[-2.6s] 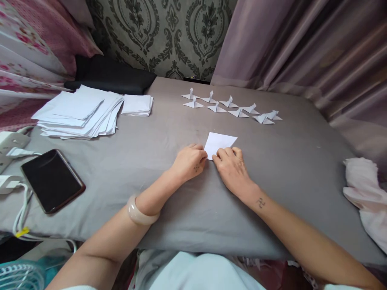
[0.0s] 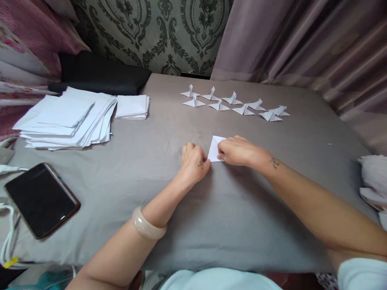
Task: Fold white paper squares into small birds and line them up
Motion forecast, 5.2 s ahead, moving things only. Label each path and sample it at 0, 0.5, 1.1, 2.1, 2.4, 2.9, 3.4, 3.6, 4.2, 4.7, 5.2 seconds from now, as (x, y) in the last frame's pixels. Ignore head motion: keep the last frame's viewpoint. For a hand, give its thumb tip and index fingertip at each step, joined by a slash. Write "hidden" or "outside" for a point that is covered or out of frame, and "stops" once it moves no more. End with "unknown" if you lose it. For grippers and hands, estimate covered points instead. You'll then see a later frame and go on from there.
partly folded white paper: (216, 147) (215, 149) (215, 146) (223, 148) (222, 148) (225, 147) (222, 147) (222, 147) (222, 147) (219, 148) (219, 148)
left hand: (207, 161)/(205, 159) (198, 160)/(204, 155) (210, 166)/(217, 166) (213, 167)/(221, 160) (213, 168)/(220, 164) (215, 169)/(223, 161) (225, 175)/(221, 167) (223, 175)/(221, 165) (219, 171)/(219, 163) (212, 157)/(209, 162) (211, 159)/(208, 164)
right hand: (221, 156)/(223, 159) (222, 156)/(222, 157) (224, 157)/(220, 156) (236, 163)/(232, 154) (234, 163)/(232, 156) (233, 166)/(225, 160) (230, 170)/(222, 161) (229, 170)/(221, 162) (232, 172)/(223, 165) (234, 169)/(222, 163) (233, 171)/(220, 160)

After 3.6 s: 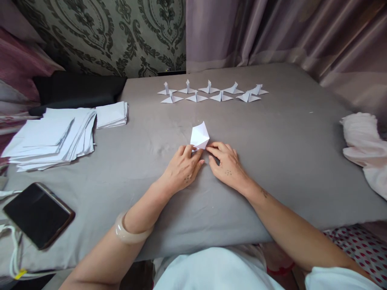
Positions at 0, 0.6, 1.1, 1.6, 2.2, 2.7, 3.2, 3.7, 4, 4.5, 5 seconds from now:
left hand: (204, 162)/(204, 153) (200, 159)/(202, 151) (193, 147)/(191, 152) (192, 149)/(191, 154) (191, 153)/(190, 157) (191, 153)/(189, 157) (190, 154)/(189, 157) (188, 152)/(187, 155) (178, 141)/(178, 145) (183, 145)/(189, 142) (185, 149)/(195, 140)
right hand: (211, 156)/(203, 150) (214, 157)/(206, 152) (216, 154)/(205, 151) (214, 156)/(201, 148) (212, 158)/(201, 152) (204, 161)/(199, 152) (203, 163)/(198, 152) (199, 165)/(195, 152) (197, 166)/(192, 153) (211, 155)/(202, 153) (217, 144)/(216, 133)

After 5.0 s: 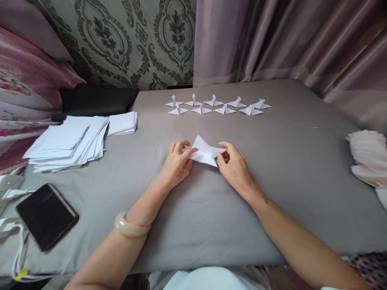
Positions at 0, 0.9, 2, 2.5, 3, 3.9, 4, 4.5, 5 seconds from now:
partly folded white paper: (204, 151) (196, 151) stops
left hand: (187, 158)/(198, 150) (201, 166)/(204, 162) (203, 165)/(203, 167) (203, 162)/(202, 165) (204, 161)/(201, 165) (203, 161)/(201, 165) (203, 161)/(200, 165) (202, 162)/(199, 162) (199, 160)/(197, 161)
right hand: (219, 155)/(218, 145) (216, 167)/(206, 162) (216, 168)/(216, 173) (217, 167)/(216, 171) (216, 165)/(215, 171) (218, 167)/(219, 167) (220, 167)/(220, 166) (213, 173)/(205, 169) (205, 177)/(203, 164)

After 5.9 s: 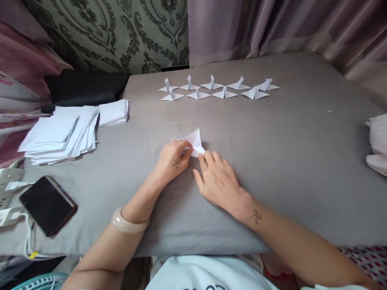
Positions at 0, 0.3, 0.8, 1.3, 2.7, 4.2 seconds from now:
partly folded white paper: (193, 143) (193, 144) (201, 140) (206, 140) (199, 139) (202, 140)
left hand: (190, 150)/(192, 150) (186, 153)/(190, 153) (192, 150)/(198, 148) (194, 157)/(197, 157) (190, 151)/(189, 153) (194, 157)/(203, 157)
right hand: (195, 170)/(200, 159) (206, 165)/(209, 165) (208, 155)/(202, 153) (206, 156)/(202, 154) (205, 144)/(208, 150) (200, 140)/(202, 139)

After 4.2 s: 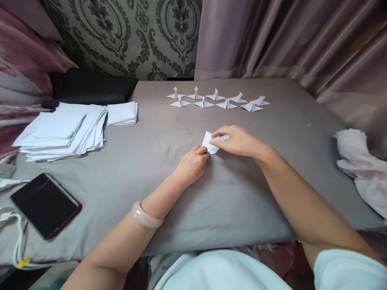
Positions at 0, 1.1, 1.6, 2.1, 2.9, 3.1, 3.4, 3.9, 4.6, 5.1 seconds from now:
left hand: (203, 158)/(211, 158) (204, 161)/(213, 153) (212, 166)/(212, 154) (207, 161)/(207, 161) (201, 153)/(199, 155) (199, 153)/(199, 156) (198, 153)/(198, 156) (184, 139)/(184, 143) (189, 146)/(191, 146) (194, 146)/(206, 144)
right hand: (212, 142)/(212, 142) (221, 159)/(214, 152) (223, 159)/(213, 153) (222, 159)/(213, 155) (212, 165)/(208, 158) (209, 167)/(207, 157) (207, 169)/(204, 155) (202, 170)/(199, 157) (214, 165)/(208, 161) (212, 157)/(218, 151)

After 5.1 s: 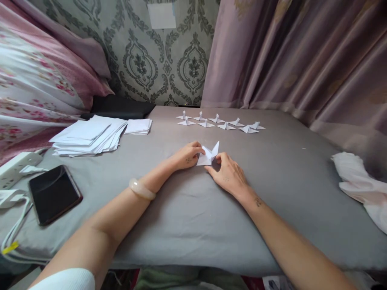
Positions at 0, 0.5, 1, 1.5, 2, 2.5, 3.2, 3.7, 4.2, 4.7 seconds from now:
left hand: (194, 156)/(205, 155) (203, 160)/(208, 162) (207, 168)/(203, 170) (206, 171)/(203, 175) (206, 163)/(204, 169) (204, 162)/(204, 167) (202, 164)/(202, 170) (199, 167)/(202, 173) (201, 167)/(204, 173) (200, 164)/(203, 169)
right hand: (209, 165)/(215, 161) (217, 157)/(214, 158) (219, 169)/(212, 169) (218, 171)/(214, 171) (217, 167)/(216, 171) (217, 166)/(218, 171) (218, 167)/(217, 172) stops

